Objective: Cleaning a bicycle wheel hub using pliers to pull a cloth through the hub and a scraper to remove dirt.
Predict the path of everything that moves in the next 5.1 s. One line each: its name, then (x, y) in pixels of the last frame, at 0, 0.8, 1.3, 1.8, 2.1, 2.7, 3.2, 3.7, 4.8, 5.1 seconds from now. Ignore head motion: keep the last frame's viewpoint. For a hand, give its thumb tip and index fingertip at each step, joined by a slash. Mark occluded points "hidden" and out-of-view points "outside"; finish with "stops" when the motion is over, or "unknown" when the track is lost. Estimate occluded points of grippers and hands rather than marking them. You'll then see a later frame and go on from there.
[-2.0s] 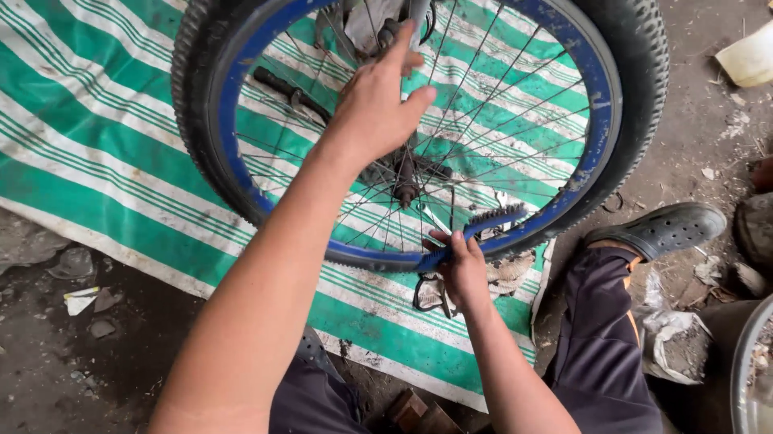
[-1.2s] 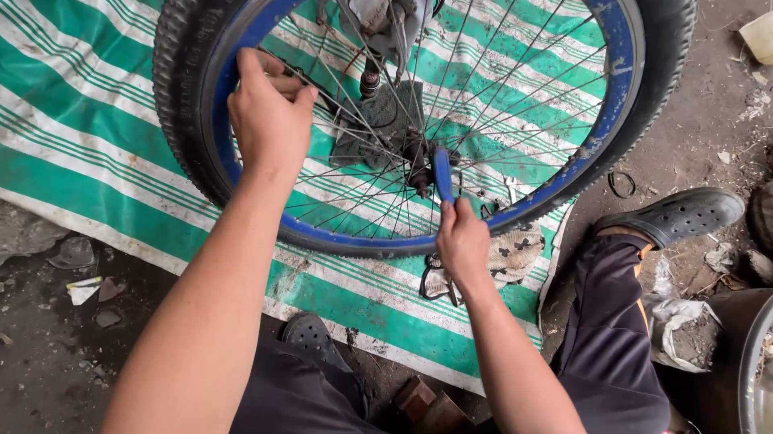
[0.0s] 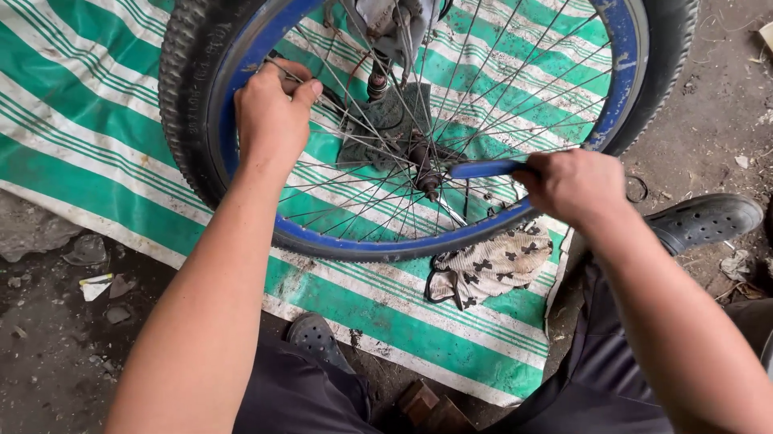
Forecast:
blue scrub brush: (505, 168) (497, 154) (459, 161) (506, 157) (478, 209) (473, 213) (441, 218) (443, 235) (516, 190) (431, 216)
left hand: (314, 82)/(309, 81) (313, 82)/(306, 76) (315, 86)/(309, 77) (315, 88)/(309, 79) (312, 84)/(304, 73) (308, 82)/(299, 72) (305, 79)/(297, 69) (305, 79)/(297, 71) (299, 80)/(292, 73) (291, 81)/(284, 72)
right hand: (510, 172)/(531, 177) (488, 162)/(538, 190) (472, 155)/(509, 176) (510, 160)/(538, 175) (485, 214)/(493, 233) (471, 229)/(460, 241) (443, 230)/(439, 251) (439, 251)/(432, 272) (517, 198)/(531, 218) (433, 231)/(416, 249)

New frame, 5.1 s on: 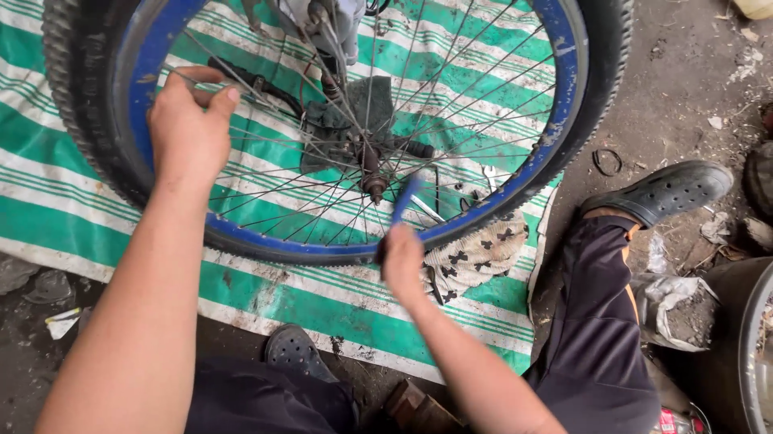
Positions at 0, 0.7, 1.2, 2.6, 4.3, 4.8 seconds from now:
bicycle wheel with blue rim: (368, 157) (371, 155) (370, 148) (383, 152) (142, 331) hidden
blue scrub brush: (400, 211) (398, 203) (391, 225) (423, 344) (607, 323) (568, 311)
left hand: (227, 89)/(219, 81) (234, 85)/(226, 77) (236, 89)/(228, 81) (333, 170)/(321, 146) outside unknown
right hand: (403, 226)/(389, 246) (397, 220)/(392, 243) (398, 238)/(401, 257) (450, 295)/(446, 290) (621, 342)/(599, 337) (588, 329)/(565, 309)

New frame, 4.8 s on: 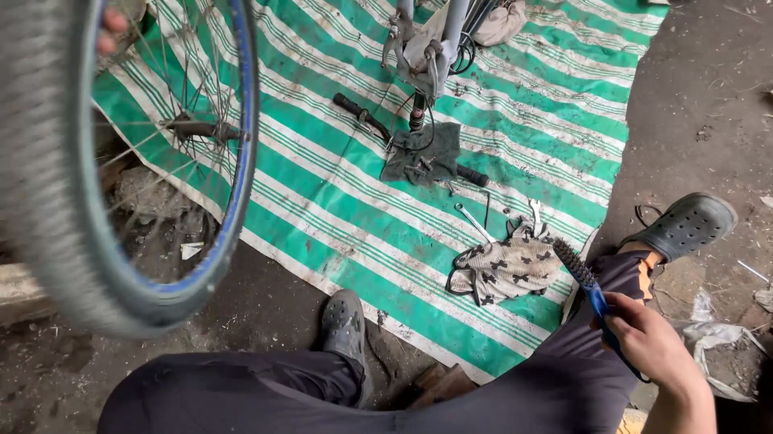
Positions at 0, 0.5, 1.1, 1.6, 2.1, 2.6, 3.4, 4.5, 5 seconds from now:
bicycle wheel with blue rim: hidden hidden (408, 164) (416, 142) (427, 113) (428, 137) (430, 136) (431, 135) (432, 144)
blue scrub brush: (594, 293) (562, 279) (544, 311) (507, 290) (483, 217) (468, 147) (481, 185) (442, 313) (437, 340)
right hand: (613, 316)/(594, 302) (577, 306)/(560, 289) (553, 341)/(544, 315) (513, 305)/(505, 298) (489, 239)/(488, 219) (476, 164)/(477, 147) (488, 198)/(490, 183) (445, 324)/(453, 313) (502, 277)/(518, 267)

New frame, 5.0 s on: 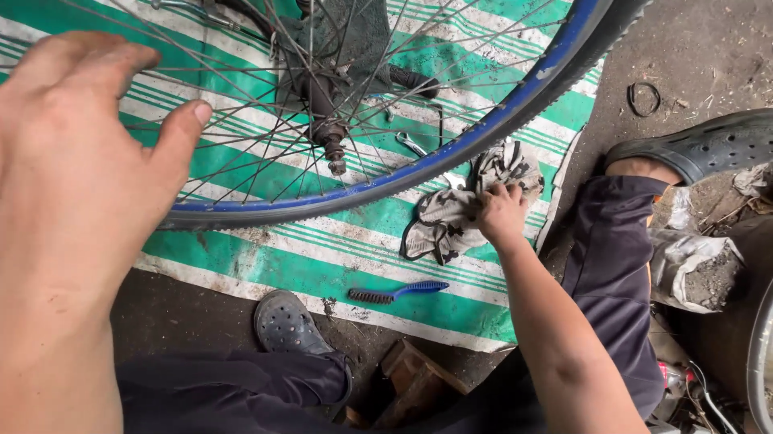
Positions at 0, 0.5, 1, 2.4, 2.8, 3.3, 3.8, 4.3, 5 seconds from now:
bicycle wheel with blue rim: (321, 102) (321, 103) (321, 103) (311, 102) (309, 104) (309, 103) (307, 102) (301, 105) (298, 104)
beige cloth with black pattern: (473, 207) (487, 236) (526, 267) (435, 279) stops
needle-nose pliers with gray and teal handles: hidden (517, 189) (517, 189) (439, 184) (431, 177) (419, 178) (432, 178) (451, 150) (436, 159)
left hand: (197, 102)/(155, 59) (195, 93)/(154, 44) (181, 88)/(135, 38) (199, 101)/(177, 75) (211, 105)/(185, 80) (218, 100)/(189, 71) (217, 102)/(186, 71) (216, 102)/(180, 79) (214, 104)/(178, 77)
right hand: (461, 214)/(479, 196) (509, 272)/(507, 264) (551, 254)/(542, 257) (464, 202)/(440, 215) (451, 189)/(432, 209) (424, 208)/(427, 220) (445, 206)/(425, 203) (465, 178)/(443, 126) (452, 175)/(423, 139)

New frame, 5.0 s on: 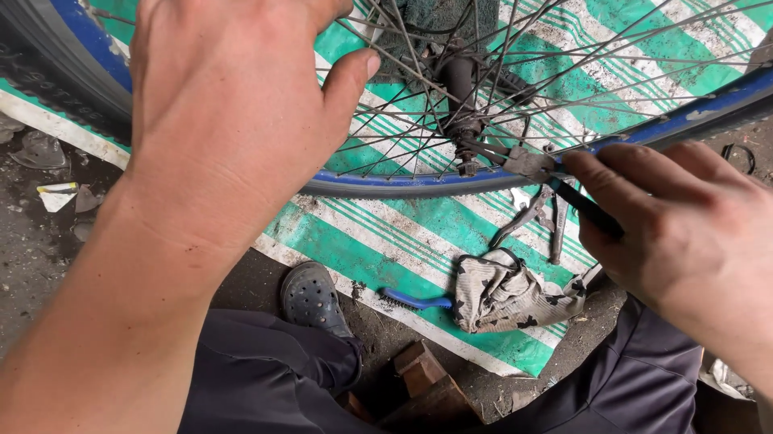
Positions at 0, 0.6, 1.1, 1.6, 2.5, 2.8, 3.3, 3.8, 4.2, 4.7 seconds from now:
needle-nose pliers with gray and teal handles: (550, 175) (547, 201) (535, 203) (554, 214) (537, 206) (523, 206) (473, 218) (627, 215) (511, 226) (500, 208)
right hand: (582, 201)/(564, 154) (578, 238)/(546, 200) (553, 243)/(537, 201) (570, 258)/(555, 217) (573, 231)/(534, 233) (552, 236)/(512, 227) (471, 257)/(459, 220) (611, 261)/(598, 220) (515, 269)/(501, 238) (508, 245)/(520, 256)

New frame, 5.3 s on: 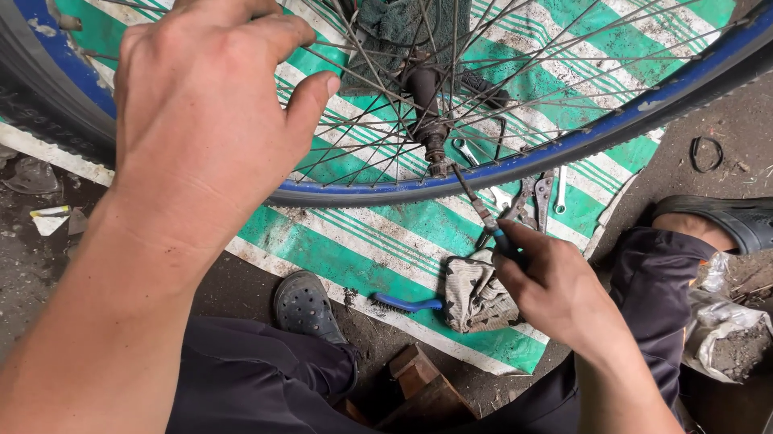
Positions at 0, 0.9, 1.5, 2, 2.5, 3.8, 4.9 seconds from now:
needle-nose pliers with gray and teal handles: (493, 227) (492, 199) (498, 225) (485, 214) (489, 216) (458, 260) (438, 214)
left hand: (327, 85)/(305, 38) (327, 84)/(304, 34) (323, 84)/(304, 39) (323, 85)/(304, 42) (321, 89)/(301, 44) (338, 89)/(316, 44) (360, 108)/(325, 74)
right hand: (496, 259)/(485, 248) (504, 233)/(521, 239) (508, 260)/(493, 234) (501, 240)/(476, 244) (499, 245)/(474, 227) (466, 289)/(462, 248) (407, 232)/(447, 207)

